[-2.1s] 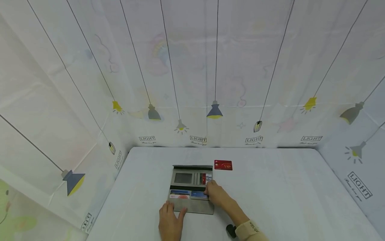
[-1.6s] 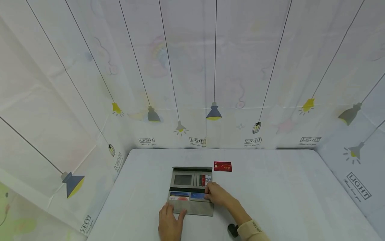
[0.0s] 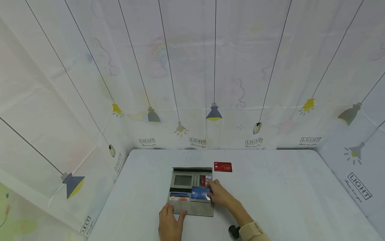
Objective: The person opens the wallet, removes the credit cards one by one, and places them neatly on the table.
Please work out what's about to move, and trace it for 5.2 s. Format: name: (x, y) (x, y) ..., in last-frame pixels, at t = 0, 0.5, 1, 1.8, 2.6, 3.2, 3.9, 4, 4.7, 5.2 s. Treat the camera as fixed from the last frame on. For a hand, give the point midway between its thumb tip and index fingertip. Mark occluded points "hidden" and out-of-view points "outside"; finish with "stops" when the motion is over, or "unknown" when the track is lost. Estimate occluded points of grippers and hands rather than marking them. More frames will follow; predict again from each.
blue VIP card: (200, 193) (201, 191) (202, 190) (212, 185) (225, 179) stops
right hand: (211, 189) (210, 188) (212, 189) (222, 182) (236, 177) stops

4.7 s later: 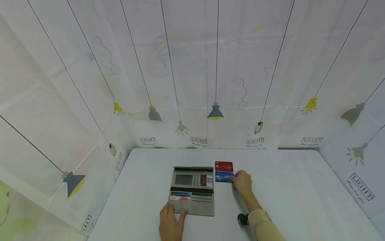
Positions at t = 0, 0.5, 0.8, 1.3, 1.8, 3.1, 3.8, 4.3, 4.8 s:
right hand: (237, 176) (237, 176) (237, 176) (235, 175) (223, 175) (194, 195) (192, 196) stops

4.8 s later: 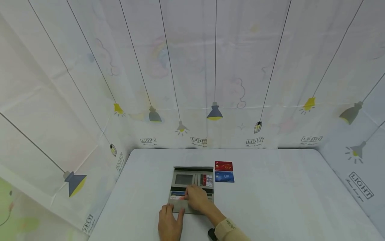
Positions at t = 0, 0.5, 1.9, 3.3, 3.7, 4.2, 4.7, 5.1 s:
white card with red circles: (179, 197) (179, 198) (179, 196) (180, 196) (180, 196) (180, 195) (181, 192) (184, 190)
right hand: (191, 196) (191, 195) (190, 193) (191, 193) (192, 191) (191, 193) (192, 188) (193, 185)

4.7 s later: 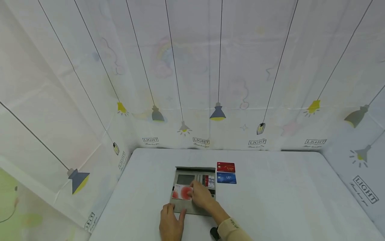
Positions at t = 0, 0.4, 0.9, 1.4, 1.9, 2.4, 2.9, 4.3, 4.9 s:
white card with red circles: (183, 192) (186, 190) (187, 191) (194, 188) (206, 182) (220, 183) (228, 189) stops
right hand: (194, 188) (195, 186) (198, 189) (204, 186) (216, 180) (231, 180) (239, 186) stops

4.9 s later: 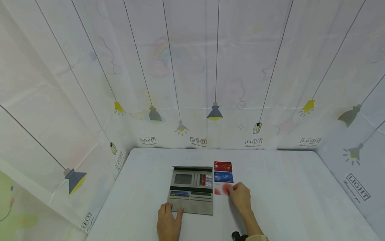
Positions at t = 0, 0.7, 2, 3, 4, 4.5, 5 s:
right hand: (235, 187) (219, 183) (191, 194) (191, 194) (189, 193) (190, 189) (190, 189)

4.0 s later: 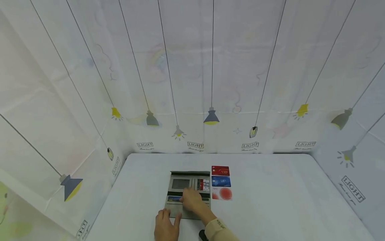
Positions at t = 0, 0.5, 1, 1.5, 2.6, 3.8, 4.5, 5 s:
black VIP card: (175, 199) (175, 199) (175, 199) (175, 198) (176, 198) (177, 196) (178, 192) (180, 189)
right hand: (187, 197) (187, 194) (188, 193) (189, 194) (189, 195) (188, 193) (190, 190) (191, 187)

